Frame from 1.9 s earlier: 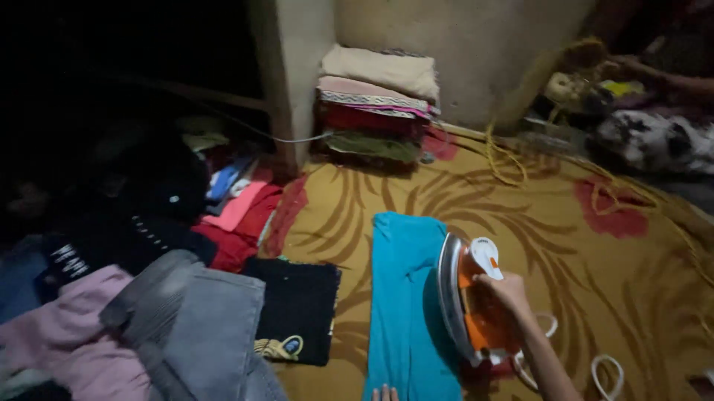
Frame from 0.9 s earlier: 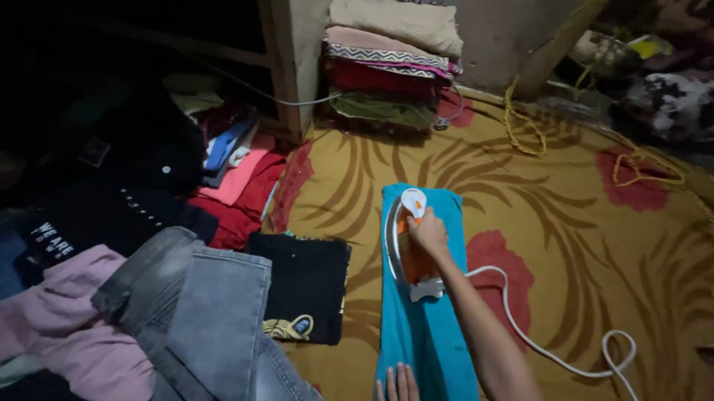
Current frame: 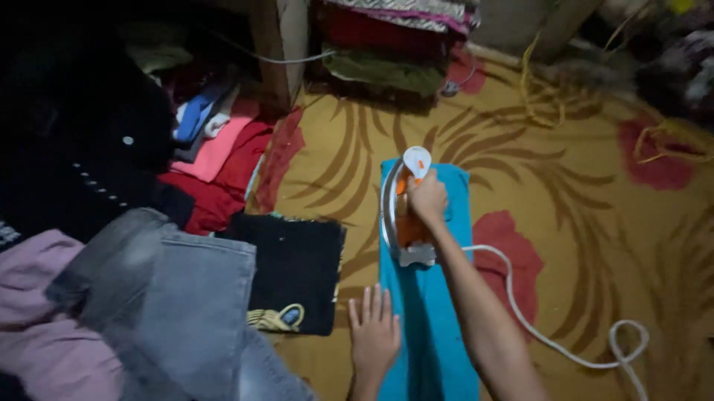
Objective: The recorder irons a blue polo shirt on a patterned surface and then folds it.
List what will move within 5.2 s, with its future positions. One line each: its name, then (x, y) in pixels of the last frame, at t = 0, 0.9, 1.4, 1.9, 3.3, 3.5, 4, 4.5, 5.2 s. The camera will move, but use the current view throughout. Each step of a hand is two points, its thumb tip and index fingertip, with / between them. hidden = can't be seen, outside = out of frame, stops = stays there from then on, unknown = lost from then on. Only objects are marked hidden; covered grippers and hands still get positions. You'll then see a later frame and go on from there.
orange and white electric iron: (409, 209) (411, 324) (408, 279) (395, 239) (412, 361) (410, 377) (407, 323) (408, 264) (413, 380)
left hand: (395, 313)/(383, 286) (372, 302)/(357, 280) (380, 308)/(370, 281) (379, 319)/(366, 282) (378, 283)/(376, 266) (381, 284)/(379, 269) (378, 289)/(369, 263) (368, 284)/(360, 264) (373, 280)/(367, 262)
right hand: (411, 175)/(428, 175) (410, 295)/(428, 294) (408, 251)/(425, 250) (393, 210)/(410, 211) (404, 333)/(432, 319) (412, 370)/(430, 351) (409, 301)/(425, 301) (411, 242)/(427, 249) (411, 358)/(433, 351)

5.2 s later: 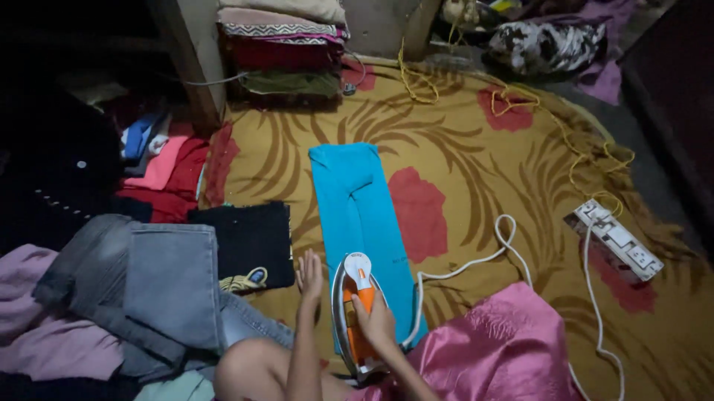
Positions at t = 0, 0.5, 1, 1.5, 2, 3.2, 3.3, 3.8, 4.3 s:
orange and white electric iron: (359, 316) (352, 288) (344, 240) (332, 202) (332, 174) (359, 178) (358, 170) (361, 169) (367, 189)
left hand: (315, 261)/(308, 249) (319, 285)/(315, 266) (342, 316)/(314, 263) (345, 319)/(316, 259) (342, 271)/(315, 245) (334, 264)/(320, 238) (337, 266)/(321, 239) (355, 266)/(329, 234) (359, 266)/(333, 234)
right hand: (353, 298)/(371, 292) (347, 263)/(363, 268) (338, 216)/(355, 224) (326, 181)/(343, 189) (331, 149)/(346, 158) (356, 150)/(373, 157) (357, 145)/(373, 152) (358, 144)/(373, 150) (368, 167)/(384, 173)

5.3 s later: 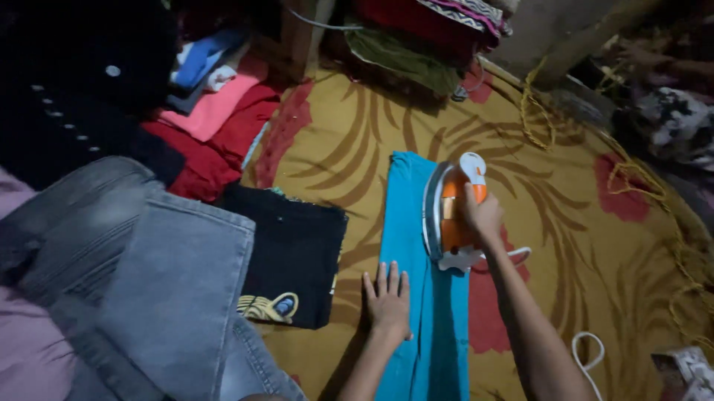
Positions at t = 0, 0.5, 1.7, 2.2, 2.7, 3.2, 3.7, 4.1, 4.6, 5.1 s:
orange and white electric iron: (455, 213) (457, 224) (453, 237) (449, 201) (449, 217) (449, 236) (445, 203) (445, 225) (445, 243) (448, 200)
left hand: (407, 340)/(402, 272) (415, 338)/(407, 271) (414, 339)/(409, 271) (407, 321)/(408, 275) (415, 339)/(411, 272) (412, 341)/(407, 276) (410, 345)/(403, 286) (391, 324)/(400, 278) (408, 343)/(403, 274) (419, 349)/(409, 278)
right hand: (468, 185)/(479, 199) (469, 199)/(482, 211) (463, 212)/(474, 217) (459, 174)/(472, 186) (461, 193)/(472, 203) (456, 209)/(467, 218) (456, 175)/(463, 189) (451, 197)/(461, 207) (455, 217)/(465, 227) (458, 173)/(469, 184)

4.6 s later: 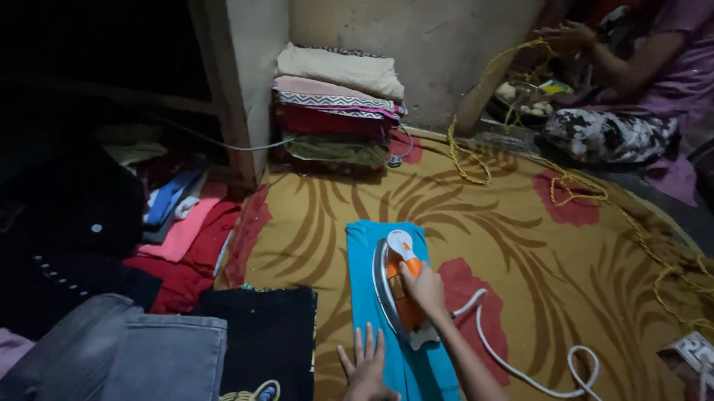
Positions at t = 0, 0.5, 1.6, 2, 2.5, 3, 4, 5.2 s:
orange and white electric iron: (403, 290) (399, 250) (396, 241) (401, 238) (374, 230) (382, 255) (395, 353) (411, 337)
left hand: outside/(377, 331) outside/(382, 333) outside/(383, 331) (412, 400)/(383, 328) (406, 379)/(381, 342) (356, 312)/(357, 316) (362, 323)/(357, 307) (379, 328)/(375, 332)
right hand: (403, 264)/(418, 270) (397, 224)/(414, 231) (394, 214)/(411, 223) (406, 221)/(413, 233) (371, 206)/(389, 213) (379, 223)/(398, 233) (393, 323)/(412, 333) (418, 318)/(429, 321)

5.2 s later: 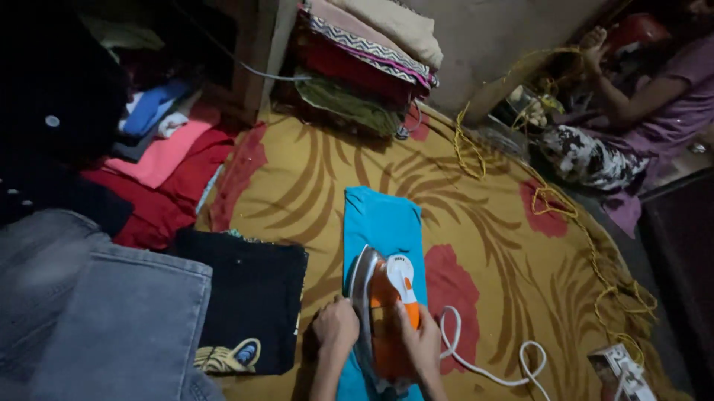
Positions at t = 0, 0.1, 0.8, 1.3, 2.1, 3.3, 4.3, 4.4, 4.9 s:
orange and white electric iron: (386, 320) (385, 300) (365, 211) (367, 205) (369, 234) (361, 222) (370, 216) (366, 213) (371, 260)
left hand: (349, 302)/(343, 305) (348, 301)/(339, 298) (363, 345)/(344, 289) (365, 348)/(337, 288) (354, 330)/(349, 302) (348, 341)/(338, 297) (347, 337)/(338, 301) (346, 336)/(338, 300) (348, 330)/(341, 298)
right hand: (400, 304)/(405, 307) (398, 279)/(403, 285) (372, 181)/(386, 193) (376, 175)/(389, 188) (376, 209)/(390, 221) (369, 196)/(382, 207) (378, 188)/(391, 202) (376, 184)/(390, 199) (378, 235)/(394, 246)

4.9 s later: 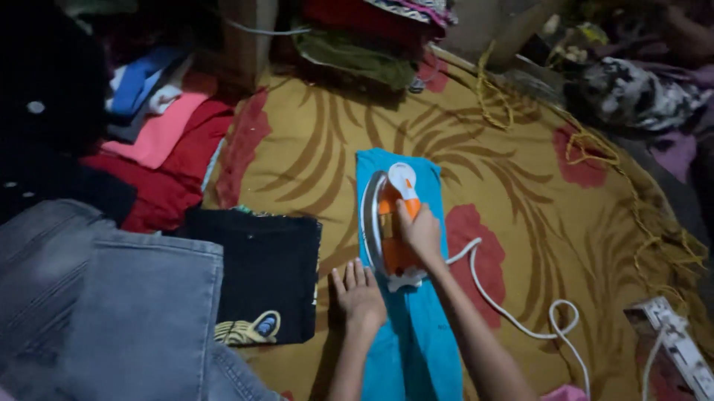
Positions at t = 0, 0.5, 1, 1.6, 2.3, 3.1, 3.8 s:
orange and white electric iron: (393, 226) (383, 182) (387, 189) (394, 223) (387, 179) (391, 201) (390, 213)
left hand: (372, 297)/(363, 265) (382, 303)/(364, 263) (386, 311)/(365, 257) (385, 307)/(362, 255) (376, 294)/(356, 249) (382, 321)/(353, 250) (378, 319)/(355, 262)
right hand: (399, 199)/(416, 210) (391, 151)/(406, 167) (392, 159)/(408, 173) (400, 197)/(417, 207) (393, 151)/(409, 165) (399, 173)/(414, 184) (398, 186)/(413, 198)

